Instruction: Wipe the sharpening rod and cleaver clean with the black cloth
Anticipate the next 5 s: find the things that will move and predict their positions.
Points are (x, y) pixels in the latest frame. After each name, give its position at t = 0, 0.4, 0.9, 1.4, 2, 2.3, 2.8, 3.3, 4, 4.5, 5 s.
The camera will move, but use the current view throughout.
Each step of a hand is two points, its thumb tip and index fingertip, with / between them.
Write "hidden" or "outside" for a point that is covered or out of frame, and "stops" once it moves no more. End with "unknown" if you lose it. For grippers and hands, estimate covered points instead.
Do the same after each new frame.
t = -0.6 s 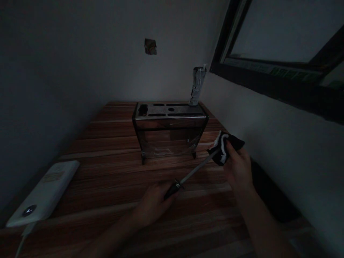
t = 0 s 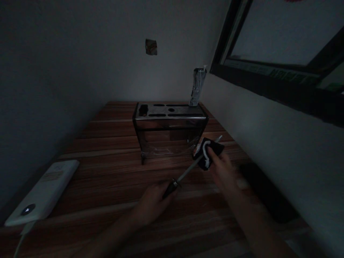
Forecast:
sharpening rod with black handle: (191, 168) (189, 164) (189, 164) (192, 160) (192, 171) (193, 174) (192, 171) (188, 163) (189, 163) (184, 172) (192, 170)
black cloth with white trim: (207, 152) (182, 173) (182, 173) (185, 169) (215, 150) (230, 147) (219, 147) (181, 174) (183, 172) (193, 163) (216, 150)
left hand: (175, 192)/(175, 195) (174, 191)/(178, 189) (173, 192)/(178, 189) (175, 190)/(178, 190) (175, 193)/(177, 193) (175, 195)/(178, 194) (176, 193)/(177, 195) (174, 190)/(178, 189) (175, 191)/(179, 189) (175, 189)/(174, 194) (176, 192)/(177, 195)
right hand: (209, 147)/(207, 144) (174, 178)/(177, 174) (176, 177)/(179, 173) (181, 171)/(182, 168) (216, 146)/(215, 143) (233, 141)/(231, 139) (221, 142)/(219, 140) (176, 179)/(176, 174) (177, 178)/(179, 172) (189, 164)/(190, 158) (218, 146)/(219, 142)

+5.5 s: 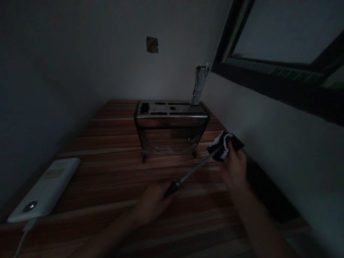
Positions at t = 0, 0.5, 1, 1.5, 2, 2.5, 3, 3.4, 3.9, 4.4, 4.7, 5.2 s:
sharpening rod with black handle: (193, 171) (183, 171) (190, 163) (192, 161) (189, 167) (192, 168) (194, 171) (194, 168) (194, 167) (190, 162) (191, 162) (194, 160)
black cloth with white trim: (225, 145) (193, 161) (184, 172) (185, 170) (197, 159) (214, 148) (231, 143) (211, 147) (189, 171) (189, 175) (192, 173) (192, 171)
left hand: (176, 192)/(176, 194) (175, 189)/(176, 192) (174, 191)/(179, 190) (175, 190)/(179, 190) (176, 188)/(174, 195) (177, 190)/(177, 193) (176, 193)/(178, 193) (176, 192)/(177, 192) (175, 192)/(175, 194) (175, 190)/(175, 191) (173, 189)/(173, 191) (175, 189)/(175, 187)
right hand: (228, 140)/(227, 138) (188, 164)/(190, 159) (177, 178)/(180, 169) (179, 176)/(182, 168) (194, 159)/(195, 155) (216, 144)/(216, 140) (233, 138)/(235, 135) (213, 145)/(214, 141) (189, 172)/(185, 158) (191, 177)/(187, 162) (193, 175)/(194, 161) (189, 170)/(189, 162)

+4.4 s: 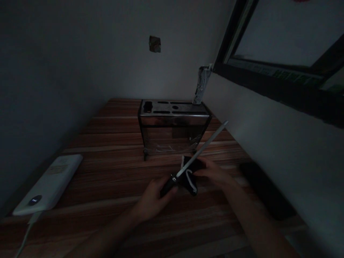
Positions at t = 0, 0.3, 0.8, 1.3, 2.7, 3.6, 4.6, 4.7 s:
sharpening rod with black handle: (191, 161) (192, 160) (195, 158) (187, 169) (192, 161) (194, 160) (197, 168) (197, 168)
black cloth with white trim: (190, 173) (193, 171) (193, 169) (198, 165) (185, 178) (188, 176) (231, 149) (231, 149)
right hand: (192, 175)/(188, 160) (194, 173)/(195, 159) (190, 168)/(190, 161) (194, 162)/(196, 157) (181, 172)/(179, 169) (181, 170)/(183, 167) (234, 140)/(232, 139) (234, 139)/(231, 138)

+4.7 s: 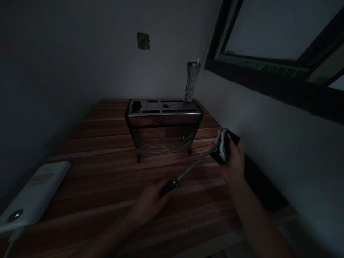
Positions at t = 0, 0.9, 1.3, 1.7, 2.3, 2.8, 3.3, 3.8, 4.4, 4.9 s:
sharpening rod with black handle: (192, 166) (180, 166) (185, 160) (187, 160) (186, 158) (188, 159) (186, 162) (189, 167) (187, 165) (188, 154)
black cloth with white trim: (224, 145) (188, 162) (179, 175) (181, 175) (180, 173) (182, 172) (195, 156) (214, 144) (205, 146) (182, 168)
left hand: (172, 190)/(174, 190) (171, 185)/(172, 187) (170, 187)/(174, 185) (170, 188)/(173, 186) (170, 186)/(173, 186) (170, 188)/(173, 186) (171, 186)/(172, 188) (173, 188)/(175, 189) (172, 187)/(174, 188) (171, 185)/(173, 183)
right hand: (227, 136)/(224, 135) (186, 157)/(187, 154) (173, 173)/(175, 169) (174, 173)/(177, 168) (178, 170)/(177, 163) (176, 172)/(179, 165) (191, 153)/(192, 149) (216, 138)/(218, 136) (207, 142)/(208, 138) (177, 166)/(180, 159)

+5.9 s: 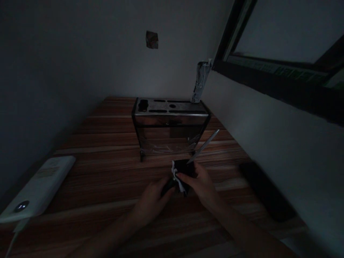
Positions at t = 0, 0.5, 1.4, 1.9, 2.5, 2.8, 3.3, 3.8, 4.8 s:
sharpening rod with black handle: (190, 161) (185, 168) (194, 170) (189, 164) (189, 162) (189, 161) (191, 158) (190, 165) (193, 170)
black cloth with white trim: (183, 174) (191, 164) (222, 146) (196, 157) (182, 174) (183, 173) (185, 171) (201, 155) (222, 144)
right hand: (178, 174)/(182, 165) (189, 161)/(190, 156) (227, 140)/(227, 138) (196, 155)/(195, 152) (177, 174)/(180, 168) (178, 173)/(181, 168) (182, 168)/(183, 164) (201, 151)/(202, 148) (226, 139)/(226, 137)

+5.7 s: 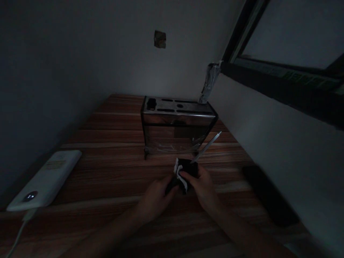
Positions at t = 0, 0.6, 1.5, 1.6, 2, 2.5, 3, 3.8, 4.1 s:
sharpening rod with black handle: (194, 161) (193, 162) (192, 165) (193, 165) (195, 168) (197, 171) (194, 168) (193, 161) (194, 161)
black cloth with white trim: (186, 173) (187, 172) (200, 160) (205, 157) (217, 150) (230, 147) (215, 150) (186, 173) (187, 173)
left hand: (176, 187)/(180, 181) (176, 188)/(180, 181) (178, 186)/(178, 187) (177, 187)/(179, 187) (178, 189)/(179, 189) (178, 192)/(180, 190) (177, 189)/(179, 189) (176, 187)/(179, 182) (176, 188)/(180, 181)
right hand: (180, 172)/(183, 167) (182, 171)/(184, 166) (199, 156)/(199, 152) (204, 152)/(204, 149) (220, 145)/(221, 143) (235, 142)/(236, 140) (217, 146)/(217, 143) (180, 172)/(183, 167) (182, 170)/(184, 167)

